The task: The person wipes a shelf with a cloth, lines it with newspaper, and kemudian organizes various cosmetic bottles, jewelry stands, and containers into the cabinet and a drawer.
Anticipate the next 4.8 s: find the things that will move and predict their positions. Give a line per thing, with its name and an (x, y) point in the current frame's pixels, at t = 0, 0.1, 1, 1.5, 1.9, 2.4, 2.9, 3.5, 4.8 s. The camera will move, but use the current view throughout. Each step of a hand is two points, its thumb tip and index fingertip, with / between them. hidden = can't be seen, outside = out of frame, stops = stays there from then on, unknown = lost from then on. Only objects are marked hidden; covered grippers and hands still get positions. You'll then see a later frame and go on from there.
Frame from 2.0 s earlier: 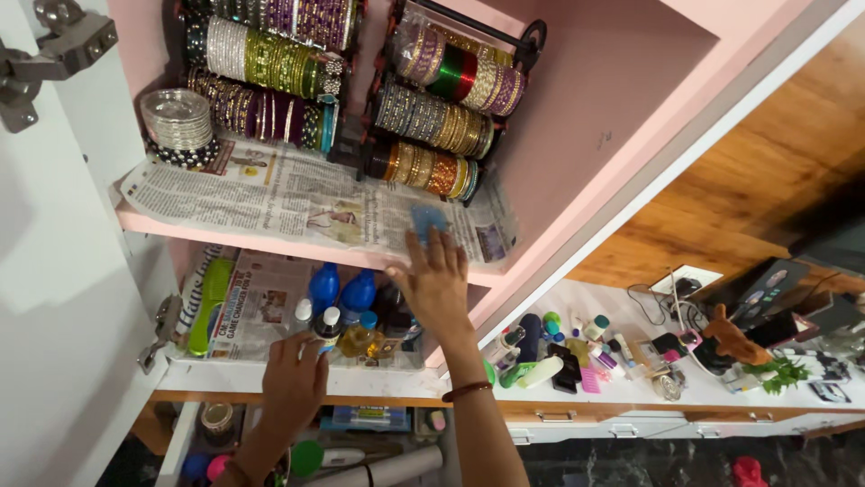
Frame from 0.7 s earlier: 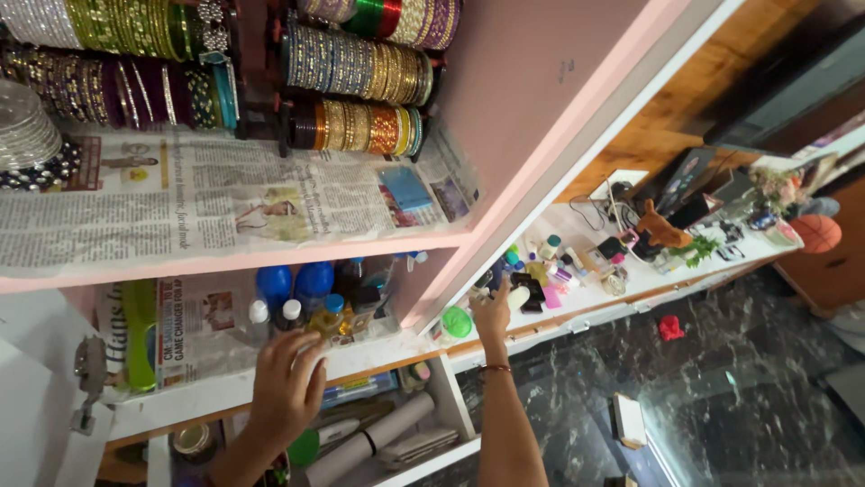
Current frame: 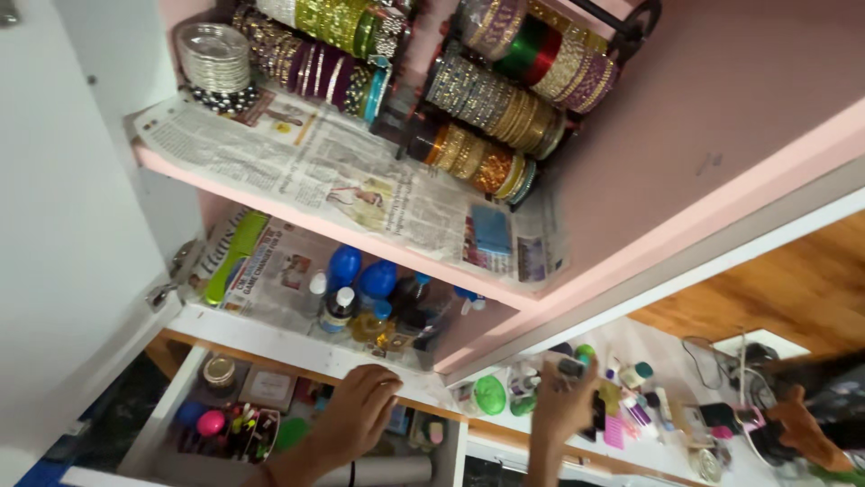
slim pale bottle with black cap: (560, 365) (557, 374) (426, 343) (435, 345) stops
cream-white bottle: (558, 406) (558, 406) (558, 406) (558, 406) (558, 406) (568, 435) (413, 424) (284, 291) (297, 294)
green hair gel tube: (528, 406) (528, 406) (528, 406) (528, 406) (528, 406) (528, 406) (528, 406) (528, 406) (542, 422)
left hand: (395, 403)/(398, 385) (401, 406)/(404, 385) (332, 330)/(311, 288) (339, 343)/(315, 305) (349, 400)/(323, 359) (424, 461)/(427, 423) (400, 456)/(408, 414) (287, 309)/(290, 282) (426, 432)/(426, 411)
right hand: (546, 364)/(591, 355) (548, 374)/(597, 363) (425, 341)/(457, 332) (432, 368)/(465, 362) (552, 450)/(590, 440) (559, 455)/(577, 431) (418, 442)/(429, 401) (339, 422)/(353, 388) (543, 425)/(549, 420)

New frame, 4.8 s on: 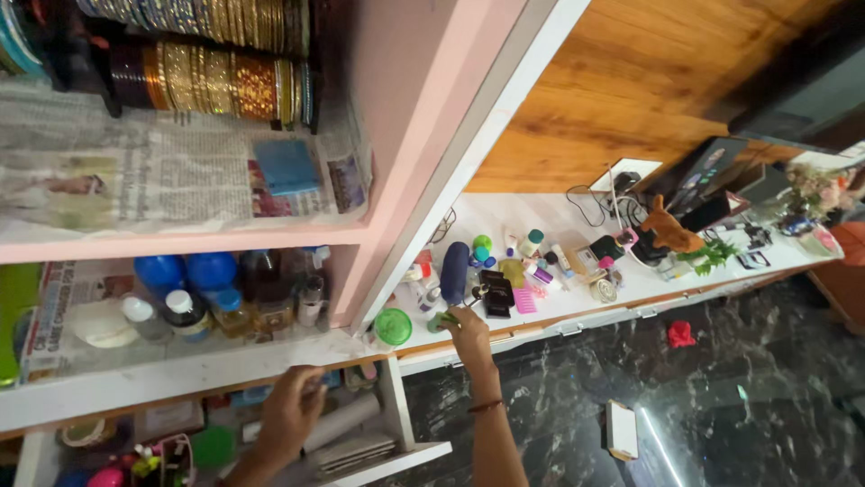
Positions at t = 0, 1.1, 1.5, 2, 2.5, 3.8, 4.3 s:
green hair gel tube: (441, 322) (268, 394) (155, 386) (120, 415) (93, 428) (418, 392) (420, 316)
small clear bottle with purple label: (430, 300) (448, 287) (480, 306) (165, 428) (126, 424) (466, 358) (452, 306)
left hand: (324, 389)/(317, 370) (284, 405)/(272, 388) (171, 411)/(174, 389) (135, 446)/(142, 410) (122, 457)/(124, 424) (427, 404)/(427, 398) (430, 330)/(415, 323)
right hand: (443, 324)/(448, 316) (428, 289)/(445, 282) (477, 314)/(493, 290) (158, 443)/(172, 411) (144, 428)/(146, 408) (457, 364)/(469, 351) (443, 315)/(452, 299)

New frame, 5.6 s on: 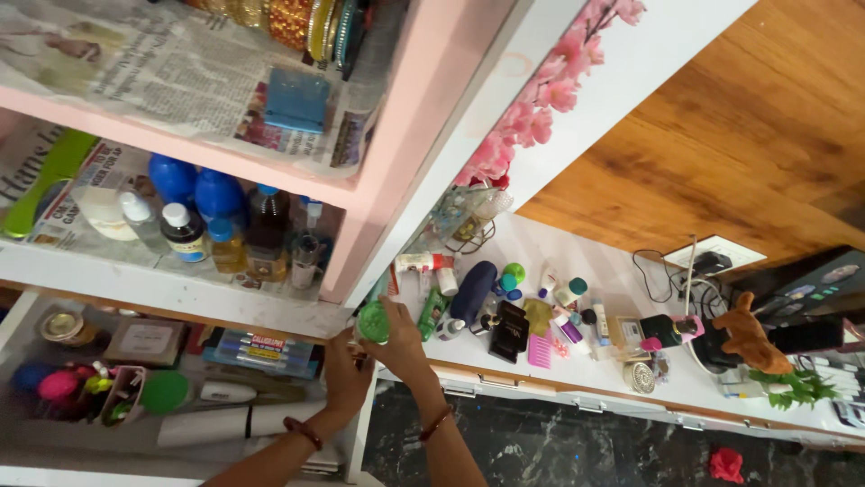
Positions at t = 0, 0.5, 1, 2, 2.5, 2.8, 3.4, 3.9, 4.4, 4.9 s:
clear cotton swab jar: (370, 329) (380, 376) (321, 390) outside outside (83, 448) outside outside outside outside
round green jar lid: (374, 322) (383, 375) (383, 372) (55, 485) outside outside outside outside outside outside
left hand: (372, 358)/(353, 331) (393, 407)/(380, 352) (338, 429)/(319, 345) outside (4, 464)/(70, 365) outside/(145, 397) outside outside outside outside
right hand: (363, 343)/(382, 295) (363, 402)/(391, 340) (392, 386)/(404, 315) (80, 416)/(92, 425) (95, 453)/(90, 479) outside outside outside outside outside

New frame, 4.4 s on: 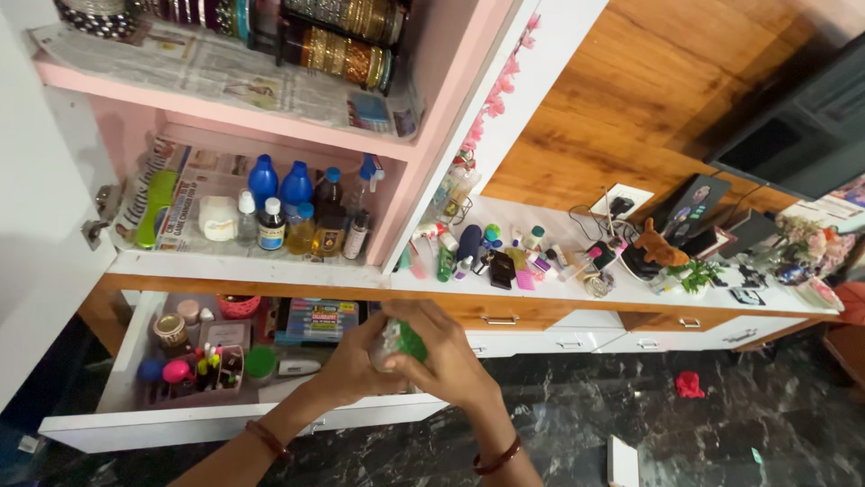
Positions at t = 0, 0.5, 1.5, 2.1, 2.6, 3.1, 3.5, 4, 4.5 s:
cream-white bottle: (218, 218) (218, 218) (218, 218) (218, 218) (232, 221) (216, 202) (225, 202) stops
clear cotton swab jar: (392, 346) (369, 352) (267, 307) (164, 242) (178, 237) (212, 232) (219, 236) (234, 233) (234, 233)
round green jar lid: (407, 344) (376, 341) (265, 298) (160, 233) (174, 226) (209, 222) (219, 224) (236, 222) (236, 222)
left hand: (410, 384)/(411, 322) (391, 383)/(376, 322) (290, 323)/(267, 290) (189, 254)/(156, 229) (197, 249)/(173, 227) (227, 244)/(206, 220) (231, 255)/(204, 231) (253, 290)/(227, 265) (397, 306)/(388, 286)
right hand: (382, 362)/(390, 306) (363, 341)/(370, 308) (285, 316)/(301, 271) (223, 213)/(212, 188) (233, 206)/(224, 200) (222, 194)/(218, 174) (251, 263)/(255, 241) (349, 315)/(360, 302) (435, 285)/(439, 281)

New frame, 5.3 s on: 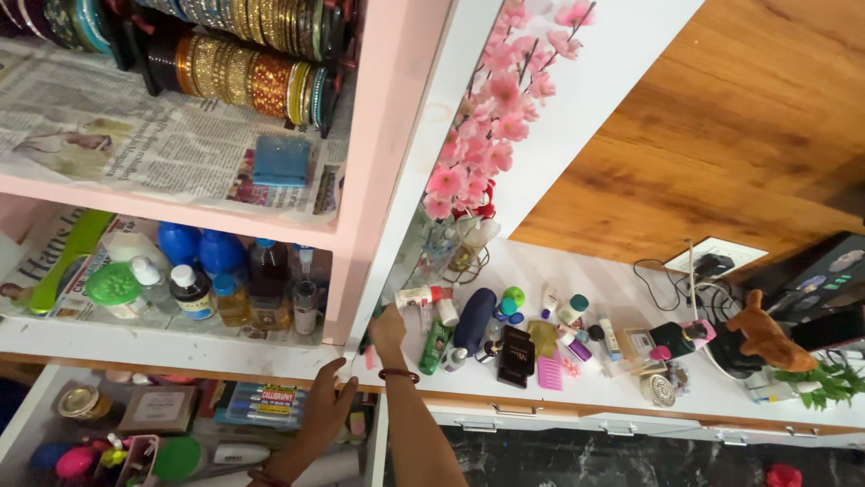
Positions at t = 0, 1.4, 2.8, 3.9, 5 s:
bunch of combs: (372, 338) (370, 364) outside outside outside
left hand: (354, 380)/(341, 360) (357, 363)/(362, 382) outside outside outside
right hand: (370, 313)/(381, 309) (362, 372)/(365, 372) outside outside outside

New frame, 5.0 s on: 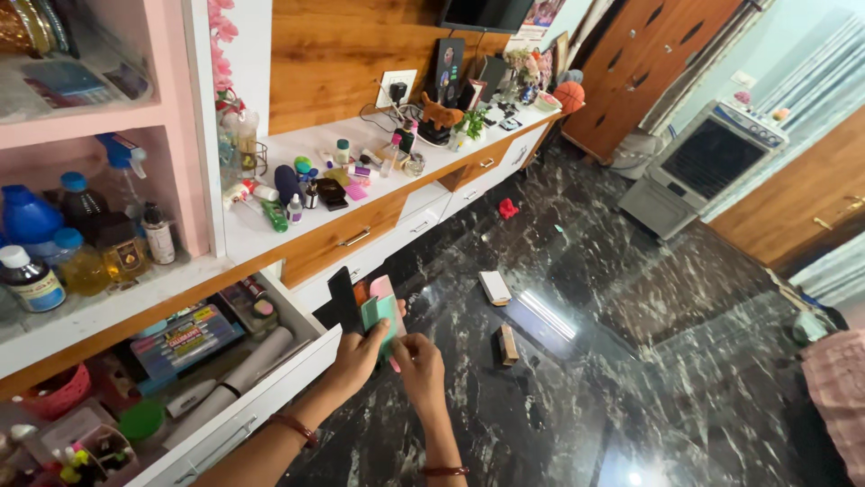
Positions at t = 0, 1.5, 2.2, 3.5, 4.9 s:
bunch of combs: (374, 314) (339, 338) (300, 362) (288, 362) (216, 372)
left hand: (385, 322)/(397, 304) (351, 346)/(363, 338) (320, 369)/(312, 347) (305, 383)/(308, 348) (226, 371)/(239, 364)
right hand: (396, 342)/(396, 346) (366, 348)/(364, 345) (289, 307)/(286, 300) (282, 327)/(283, 320) (217, 335)/(226, 299)

